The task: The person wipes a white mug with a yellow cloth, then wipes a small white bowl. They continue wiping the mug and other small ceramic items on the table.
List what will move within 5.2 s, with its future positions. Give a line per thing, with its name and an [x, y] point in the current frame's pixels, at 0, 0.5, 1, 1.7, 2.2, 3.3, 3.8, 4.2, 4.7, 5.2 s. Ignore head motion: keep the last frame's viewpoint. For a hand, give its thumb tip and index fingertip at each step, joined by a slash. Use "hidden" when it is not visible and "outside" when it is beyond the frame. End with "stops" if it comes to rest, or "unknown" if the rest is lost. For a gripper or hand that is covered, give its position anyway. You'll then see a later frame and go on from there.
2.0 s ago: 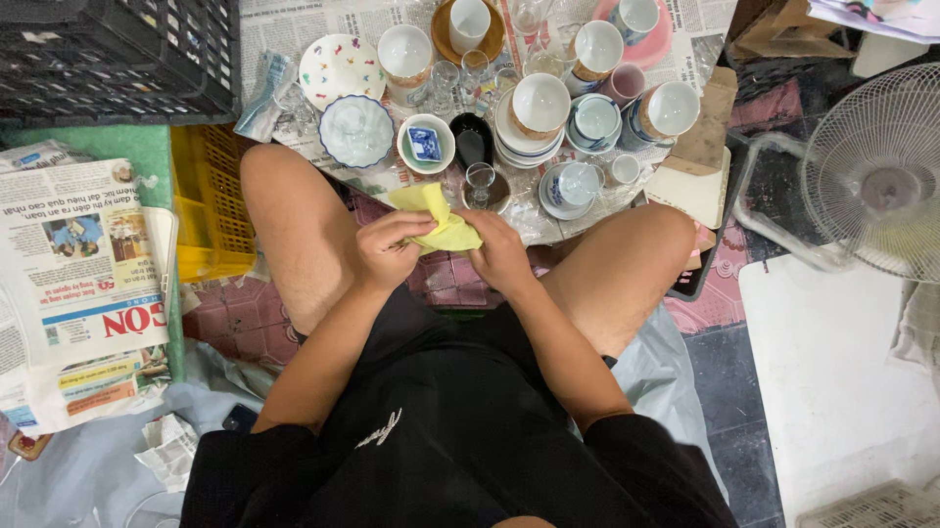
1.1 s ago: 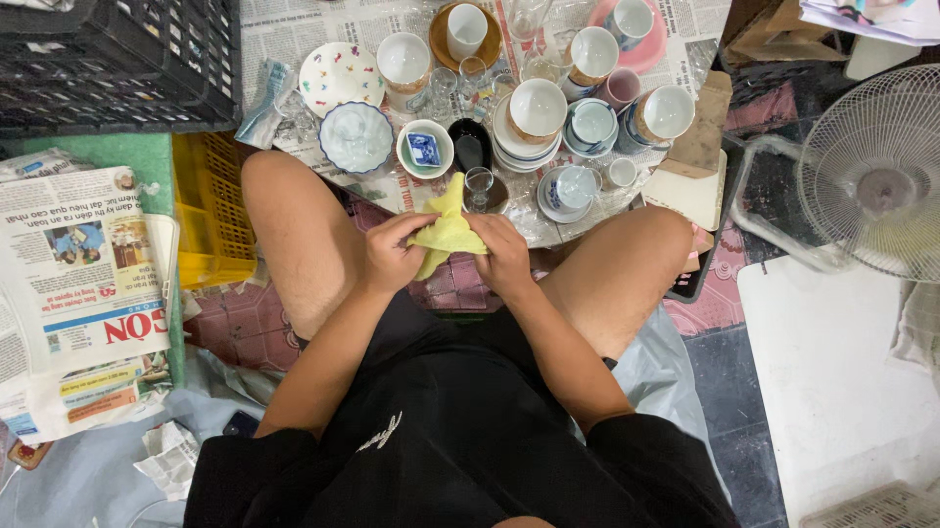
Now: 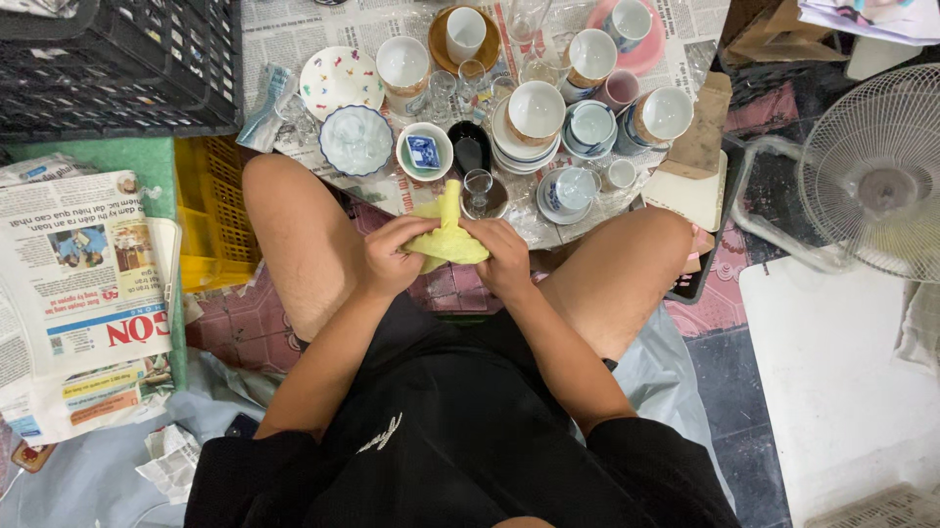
right hand: [468, 243]/[462, 219] [470, 241]/[462, 222] [472, 246]/[462, 221] [469, 242]/[462, 224] [467, 257]/[463, 235] [475, 238]/[480, 229] [470, 237]/[463, 212] stops

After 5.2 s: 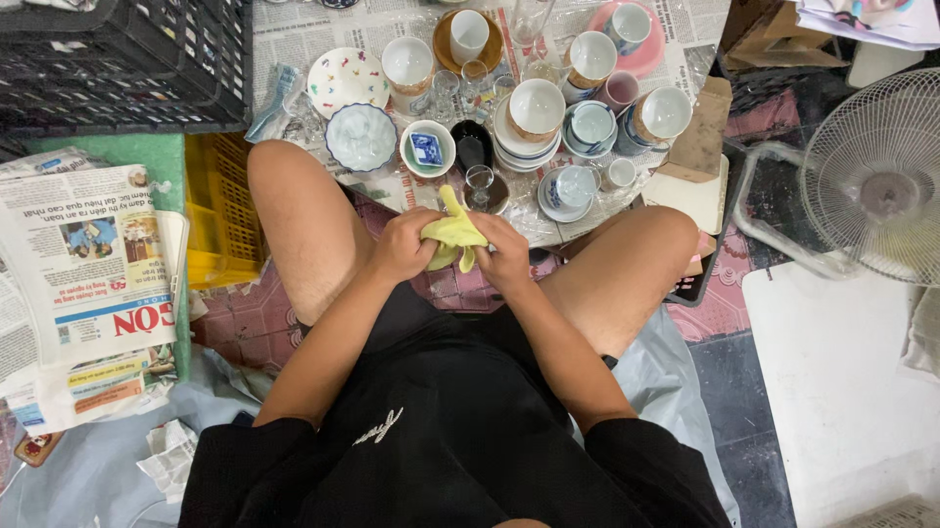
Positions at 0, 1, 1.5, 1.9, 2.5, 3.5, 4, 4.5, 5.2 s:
right hand: [473, 237]/[467, 212] [474, 236]/[471, 214] [470, 236]/[467, 220] [475, 237]/[475, 219] [472, 244]/[473, 230] [472, 246]/[484, 240] [476, 242]/[477, 223] [476, 244]/[485, 231] [473, 238]/[476, 231]

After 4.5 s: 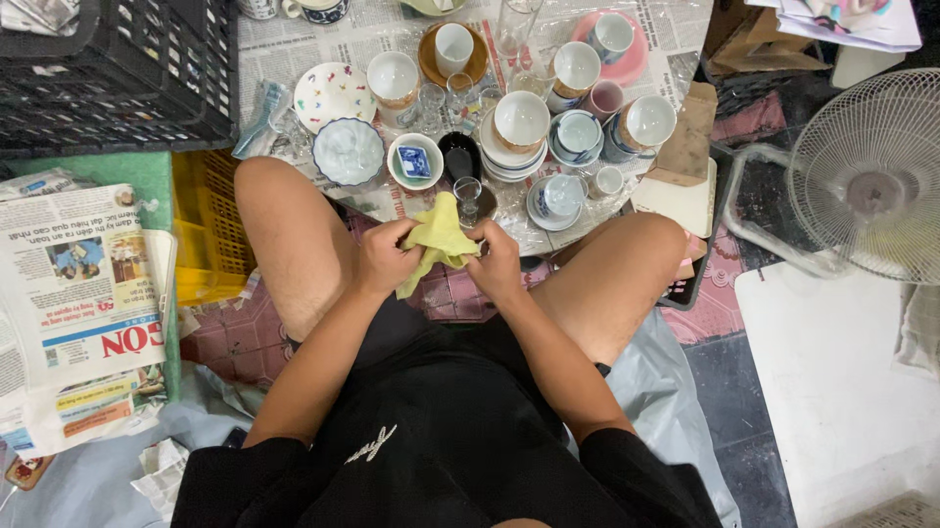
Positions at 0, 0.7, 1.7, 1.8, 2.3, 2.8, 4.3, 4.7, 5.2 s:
yellow cloth: [439, 238] [441, 246] [434, 242] [434, 245] [435, 242] [425, 264] [471, 256] [451, 236] [423, 206]
small pale blue dish: hidden hidden hidden hidden hidden hidden [341, 55] outside outside
left hand: [422, 238]/[421, 227] [424, 237]/[426, 229] [422, 236]/[414, 231] [423, 236]/[408, 234] [418, 232]/[415, 225] [410, 232]/[402, 245] [320, 73]/[334, 92] outside/[355, 24] [346, 2]/[360, 29]
right hand: [463, 249]/[472, 236] [461, 243]/[463, 236] [460, 245]/[461, 235] [459, 246]/[462, 236] [463, 245]/[456, 224] [450, 262]/[450, 252] [527, 250]/[491, 228] [512, 230]/[477, 229] [496, 213]/[462, 219]

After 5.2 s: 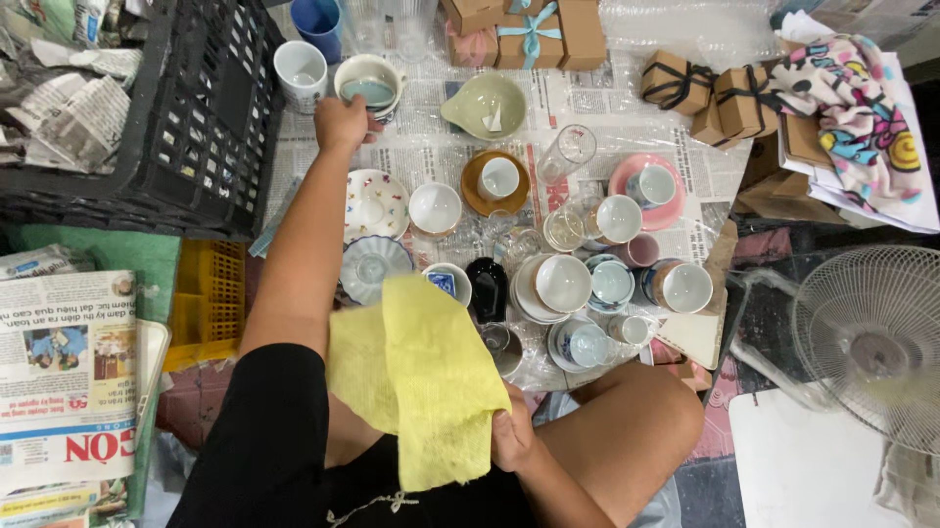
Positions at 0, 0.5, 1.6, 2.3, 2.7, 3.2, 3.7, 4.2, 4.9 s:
yellow cloth: [419, 378] [437, 379] [477, 355] [430, 425] [419, 439] [430, 416] [446, 409] [443, 390] [440, 396]
white bowl with tan patterned outside: [435, 208] [435, 208] [407, 324] [405, 359] [415, 368] [424, 386] [440, 405] [419, 397] [423, 381]
left hand: [360, 91]/[371, 119] [408, 148]/[411, 133] [365, 339]/[413, 274] [384, 340]/[427, 331] [399, 344]/[442, 345] [424, 362]/[445, 364] [435, 413]/[450, 366] [403, 379]/[437, 351] [405, 343]/[447, 340]
right hand: [500, 408]/[460, 390] [504, 401]/[469, 377] [520, 390]/[505, 357] [465, 447]/[440, 422] [450, 470]/[437, 449] [423, 453]/[424, 430] [445, 428]/[442, 416] [438, 428]/[433, 408] [433, 430]/[437, 413]

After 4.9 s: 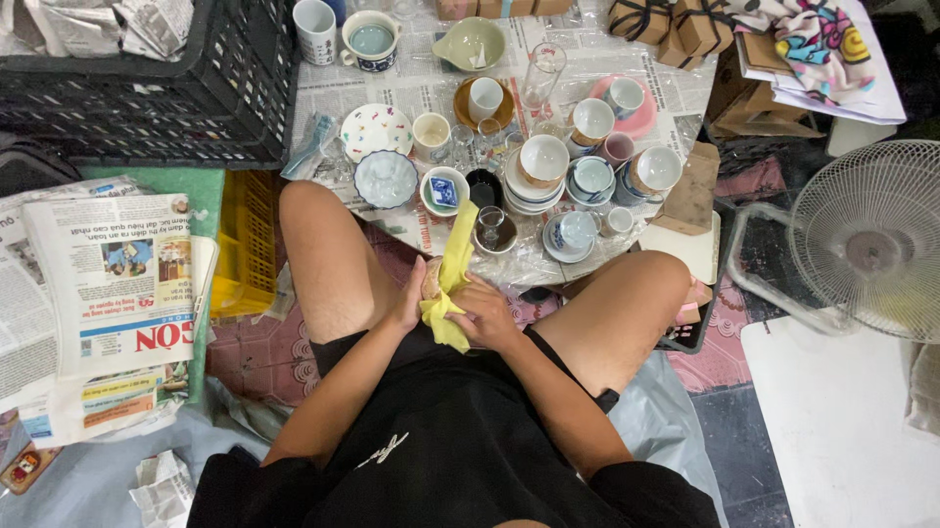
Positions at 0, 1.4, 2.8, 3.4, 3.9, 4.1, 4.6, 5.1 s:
white bowl with tan patterned outside: [435, 280] [447, 274] [449, 273] [456, 268] [449, 276] [448, 276] [452, 270] [449, 278]
left hand: [418, 259]/[455, 262] [436, 284]/[453, 276] [450, 300]/[445, 256] [429, 271]/[444, 249] [441, 284]/[454, 272] [446, 293]/[449, 263] [454, 298]/[444, 250] [433, 275]/[459, 280]
right hand: [444, 318]/[448, 302] [461, 306]/[461, 297] [464, 298]/[460, 291] [463, 295]/[462, 288] [452, 305]/[461, 297] [455, 304]/[463, 298] [460, 300]/[465, 294] [452, 309]/[461, 301]

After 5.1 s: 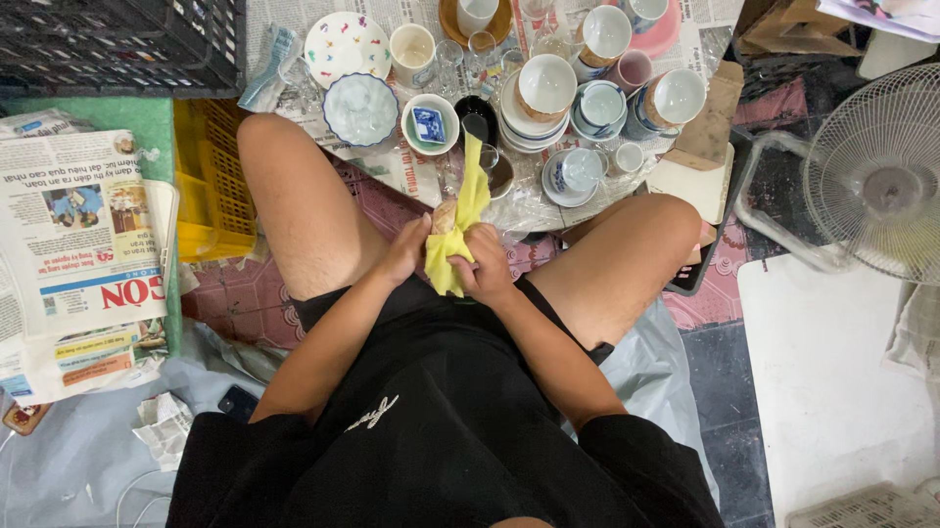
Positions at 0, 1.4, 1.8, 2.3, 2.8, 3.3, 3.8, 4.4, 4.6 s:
yellow cloth: [458, 230] [463, 206] [446, 212] [439, 248] [438, 228] [450, 246] [448, 271] stops
white bowl with tan patterned outside: [446, 220] [433, 217] [430, 237] [423, 239] [427, 247] [443, 254] stops
left hand: [429, 215]/[456, 220] [425, 240]/[442, 195] [410, 227]/[444, 224] [411, 235]/[441, 226] [428, 247]/[446, 227] [444, 265]/[457, 238] [444, 248]/[459, 233] [433, 231]/[458, 237] [437, 243]/[453, 251]
right hand: [450, 257]/[460, 248] [446, 262]/[451, 237] [458, 273]/[451, 221] [442, 277]/[452, 216] [453, 280]/[454, 247] [437, 278]/[451, 230] [448, 266]/[455, 218] [448, 268]/[448, 232] [451, 270]/[450, 228]

